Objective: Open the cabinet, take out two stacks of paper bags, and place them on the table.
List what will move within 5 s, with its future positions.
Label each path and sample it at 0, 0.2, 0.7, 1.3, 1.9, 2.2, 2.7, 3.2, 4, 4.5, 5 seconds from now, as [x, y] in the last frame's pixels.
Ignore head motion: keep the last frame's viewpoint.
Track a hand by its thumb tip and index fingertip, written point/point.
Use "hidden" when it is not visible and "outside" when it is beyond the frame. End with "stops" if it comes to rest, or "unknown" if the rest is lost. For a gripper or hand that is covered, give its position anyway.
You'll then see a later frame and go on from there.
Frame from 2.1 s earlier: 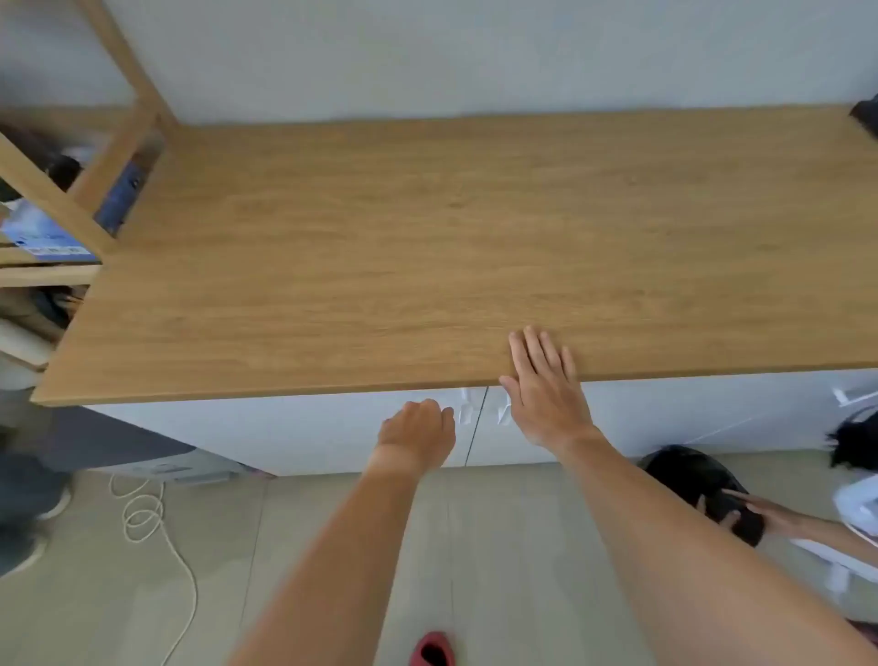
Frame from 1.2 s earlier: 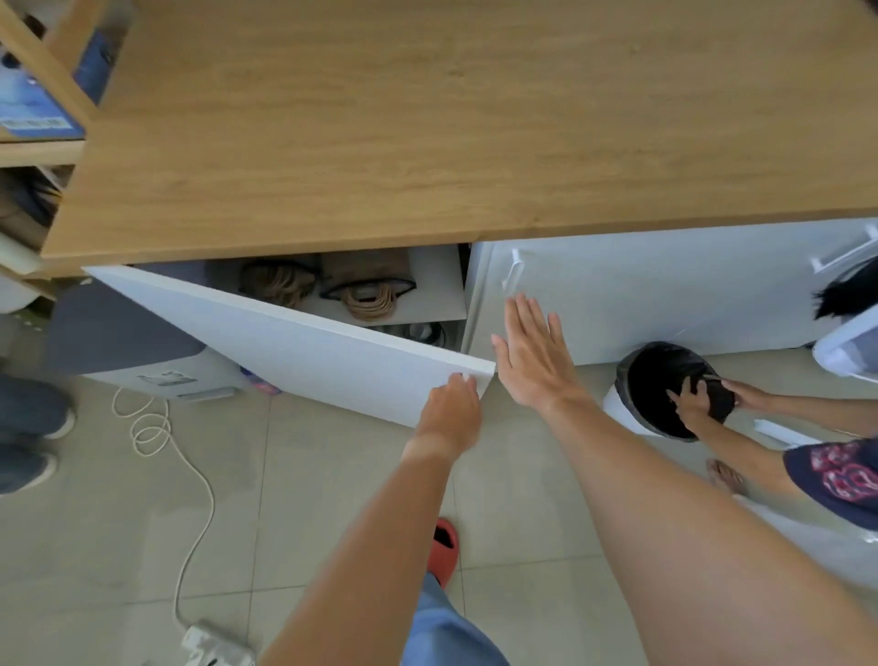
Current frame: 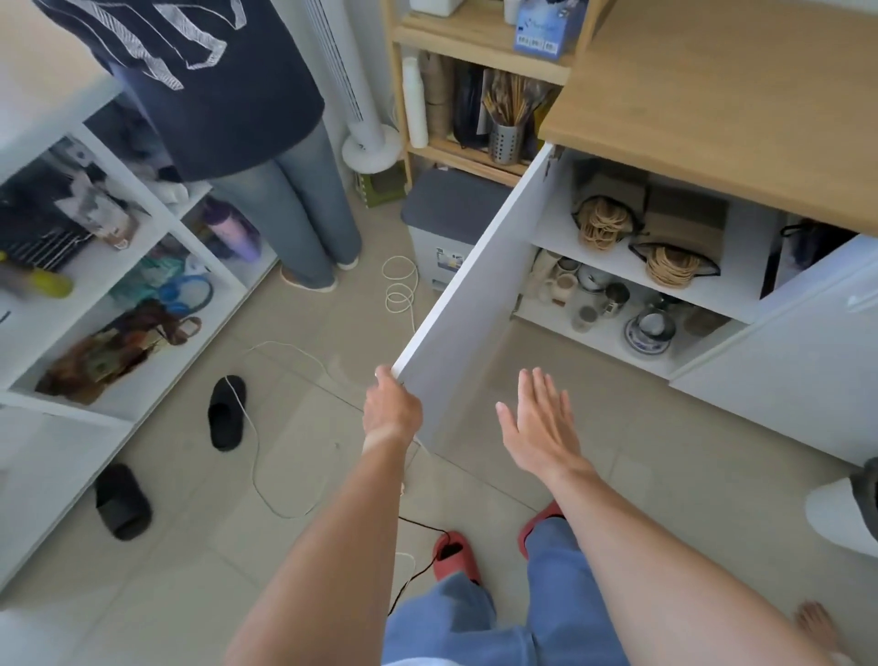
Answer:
white cabinet door: [473, 295] [422, 312] stops
small striped pack of paper bags: [608, 203] [608, 203] [608, 203] [610, 200] [586, 225] [584, 249] [616, 265] [682, 187] [705, 94] [710, 83] [698, 90]
left hand: [397, 397]/[394, 384] [405, 386]/[395, 357] [556, 280]/[553, 267] [587, 195]/[578, 198] [574, 208]/[559, 216] [570, 235]/[562, 228] [590, 245]/[587, 231] [654, 164]/[663, 139] [696, 53]/[692, 42] [700, 30]/[672, 43] [657, 132]/[642, 140]
right hand: [505, 400]/[529, 367] [507, 380]/[530, 348] [606, 300]/[628, 283] [636, 193]/[651, 197] [590, 217]/[623, 214] [592, 243]/[624, 235] [628, 260]/[668, 243] [703, 188]/[765, 161] [736, 71]/[779, 54] [752, 51]/[794, 45] [748, 164]/[760, 178]

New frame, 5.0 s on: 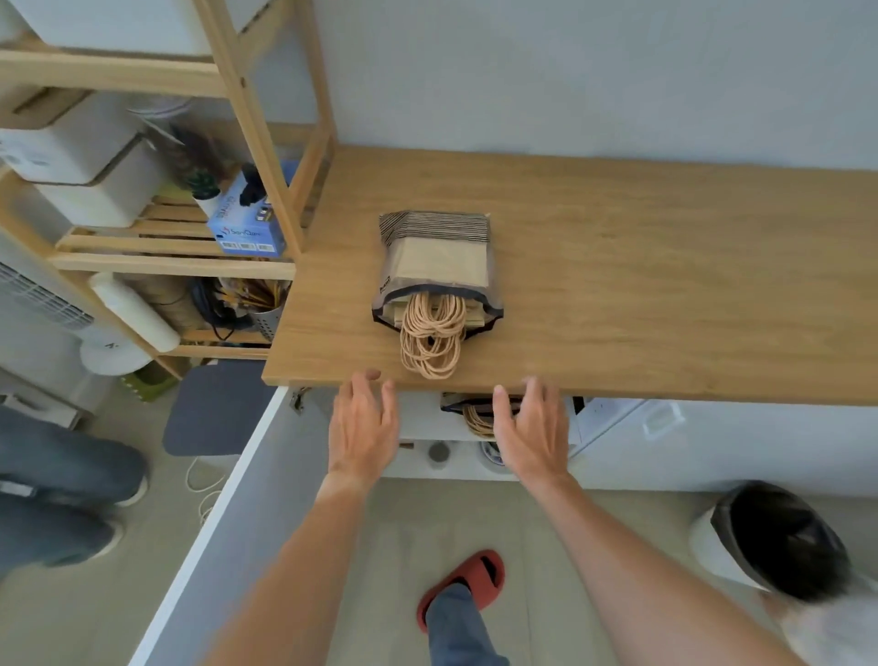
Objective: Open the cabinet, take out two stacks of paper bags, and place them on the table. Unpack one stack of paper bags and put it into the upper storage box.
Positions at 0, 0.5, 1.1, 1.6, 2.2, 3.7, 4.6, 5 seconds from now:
large striped pack of paper bags: [475, 409] [475, 409] [479, 379] [484, 450] [544, 520] [572, 288] [579, 295] [579, 295]
left hand: [389, 381]/[381, 379] [435, 455]/[434, 458] [454, 373]/[442, 379] [449, 439]/[436, 430] [488, 519]/[461, 470] [551, 276]/[530, 285] [457, 315]/[429, 315] [449, 314]/[433, 331]
right hand: [498, 389]/[517, 387] [501, 442]/[520, 436] [485, 380]/[520, 364] [487, 466]/[527, 435] [562, 577]/[629, 513] [592, 295]/[632, 275] [479, 323]/[483, 284] [489, 323]/[483, 277]

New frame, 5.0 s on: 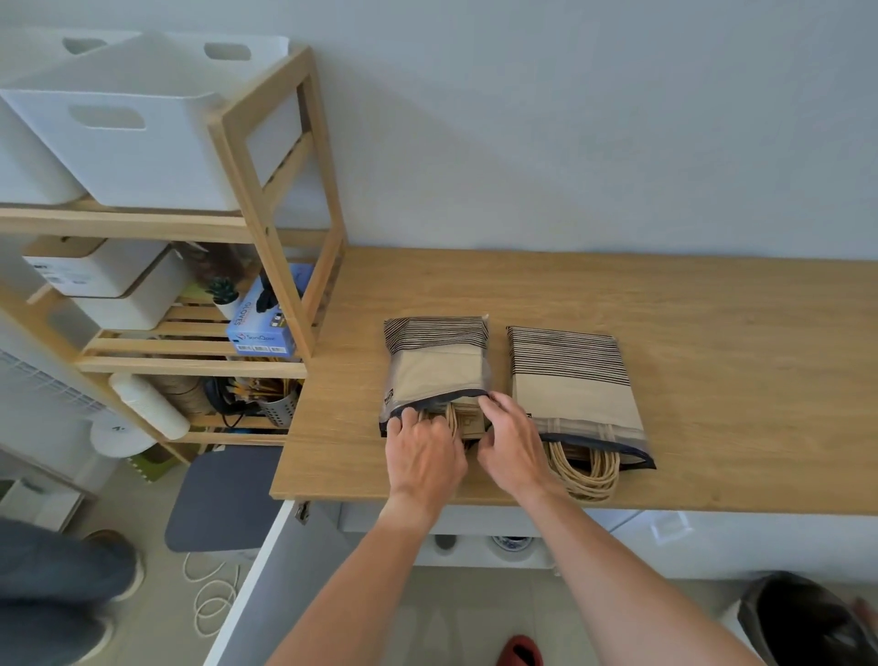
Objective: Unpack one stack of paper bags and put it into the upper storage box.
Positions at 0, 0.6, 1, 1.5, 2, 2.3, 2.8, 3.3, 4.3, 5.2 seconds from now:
small striped pack of paper bags: [436, 375] [435, 377] [436, 376] [431, 360] [451, 351] [445, 341] [452, 304] [448, 319] stops
stack of small brown paper bags: hidden hidden hidden hidden hidden [454, 389] [461, 350] [443, 382] [400, 430] [397, 426]
left hand: [451, 436]/[436, 452] [469, 450]/[446, 472] [466, 453]/[441, 471] [414, 385]/[391, 378] [444, 358]/[426, 353] [422, 341]/[415, 350] [437, 291]/[421, 323] [440, 378]/[418, 386] [414, 432]/[418, 415] [419, 428]/[399, 397]
right hand: [490, 439]/[483, 393] [491, 438]/[472, 407] [481, 425]/[476, 420] [468, 396]/[457, 393] [479, 398]/[478, 395] [481, 396]/[457, 363] [491, 374]/[468, 338] [462, 452]/[439, 396] [386, 394]/[401, 384] [380, 402]/[408, 383]

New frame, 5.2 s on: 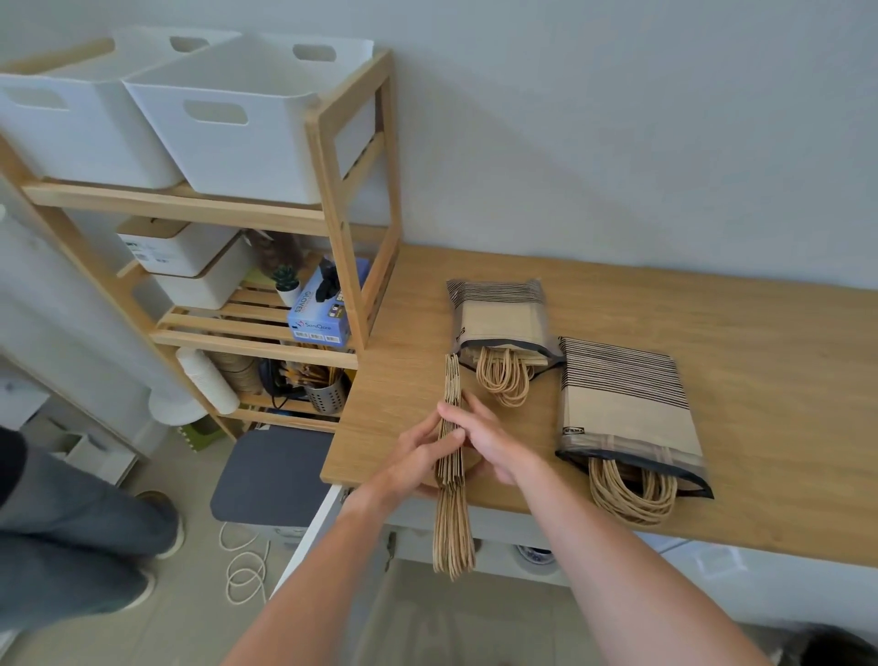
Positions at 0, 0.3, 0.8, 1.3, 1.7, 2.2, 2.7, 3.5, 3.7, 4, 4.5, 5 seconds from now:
stack of small brown paper bags: [451, 426] [458, 426] [454, 426] [451, 429] [455, 426] [453, 425] [453, 422] [460, 422] [464, 419] [466, 429] [448, 415] [442, 405]
left hand: [477, 430]/[455, 397] [463, 421]/[449, 399] [438, 412]/[430, 390] [454, 422]/[440, 401] [423, 427]/[432, 391] [428, 430]/[429, 391] [482, 436]/[436, 386] [482, 435]/[454, 392] [454, 432]/[446, 385] [456, 441]/[468, 431] [406, 450]/[409, 408] [414, 401]/[417, 396]
right hand: [437, 401]/[461, 385] [439, 398]/[459, 386] [439, 397]/[457, 389] [443, 392]/[459, 388] [460, 398]/[456, 398] [467, 389]/[465, 393] [470, 391]/[474, 393] [470, 384]/[473, 394] [479, 383]/[475, 393] [440, 404]/[463, 400] [464, 420]/[458, 419] [495, 361]/[491, 370]

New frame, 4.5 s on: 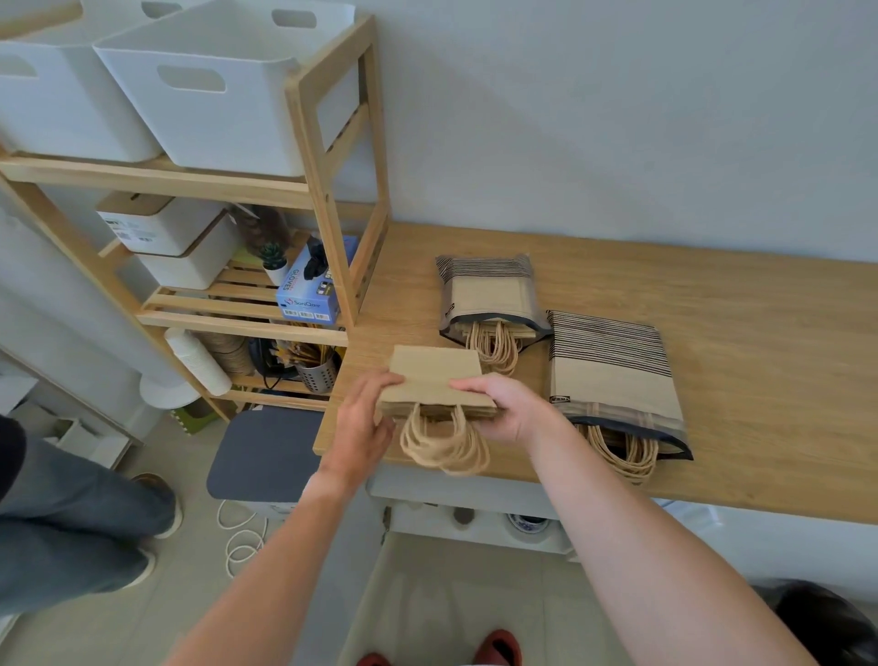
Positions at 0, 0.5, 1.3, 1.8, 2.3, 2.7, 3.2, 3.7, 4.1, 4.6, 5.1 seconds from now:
stack of small brown paper bags: [436, 384] [431, 374] [437, 376] [452, 388] [458, 204] outside outside outside [60, 37] [62, 34] [57, 41]
left hand: [396, 420]/[398, 379] [402, 371]/[405, 366] [425, 370]/[403, 345] [430, 396]/[422, 356] [426, 229]/[420, 202] outside outside [66, 68]/[45, 47] [49, 83]/[44, 92] [61, 83]/[56, 96] [58, 16]/[70, 15]
right hand: [452, 389]/[446, 389] [481, 330]/[479, 341] [456, 355]/[445, 338] [459, 392]/[446, 368] [458, 221]/[440, 192] outside outside [105, 40]/[99, 39] [139, 108]/[135, 97] [134, 113]/[129, 67] [140, 114]/[116, 72]

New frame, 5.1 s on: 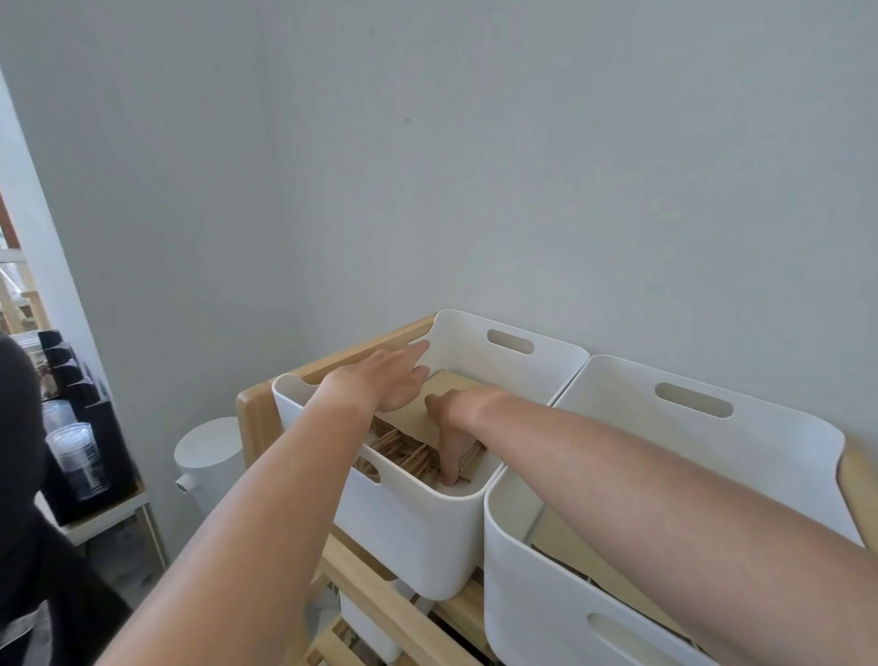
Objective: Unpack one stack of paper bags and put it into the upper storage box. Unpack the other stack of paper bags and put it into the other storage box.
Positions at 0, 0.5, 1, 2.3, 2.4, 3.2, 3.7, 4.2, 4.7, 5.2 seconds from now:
stack of small brown paper bags: [418, 423] [425, 421] [424, 416] [557, 481] [557, 481] hidden hidden hidden hidden hidden
left hand: [422, 364]/[428, 352] [392, 450]/[384, 417] [406, 386]/[421, 360] [499, 384]/[475, 362] [528, 389]/[502, 361] unknown
right hand: [448, 475]/[438, 402] [440, 487]/[448, 415] [429, 496]/[438, 415] [522, 391]/[564, 343] [570, 407]/[611, 350] unknown

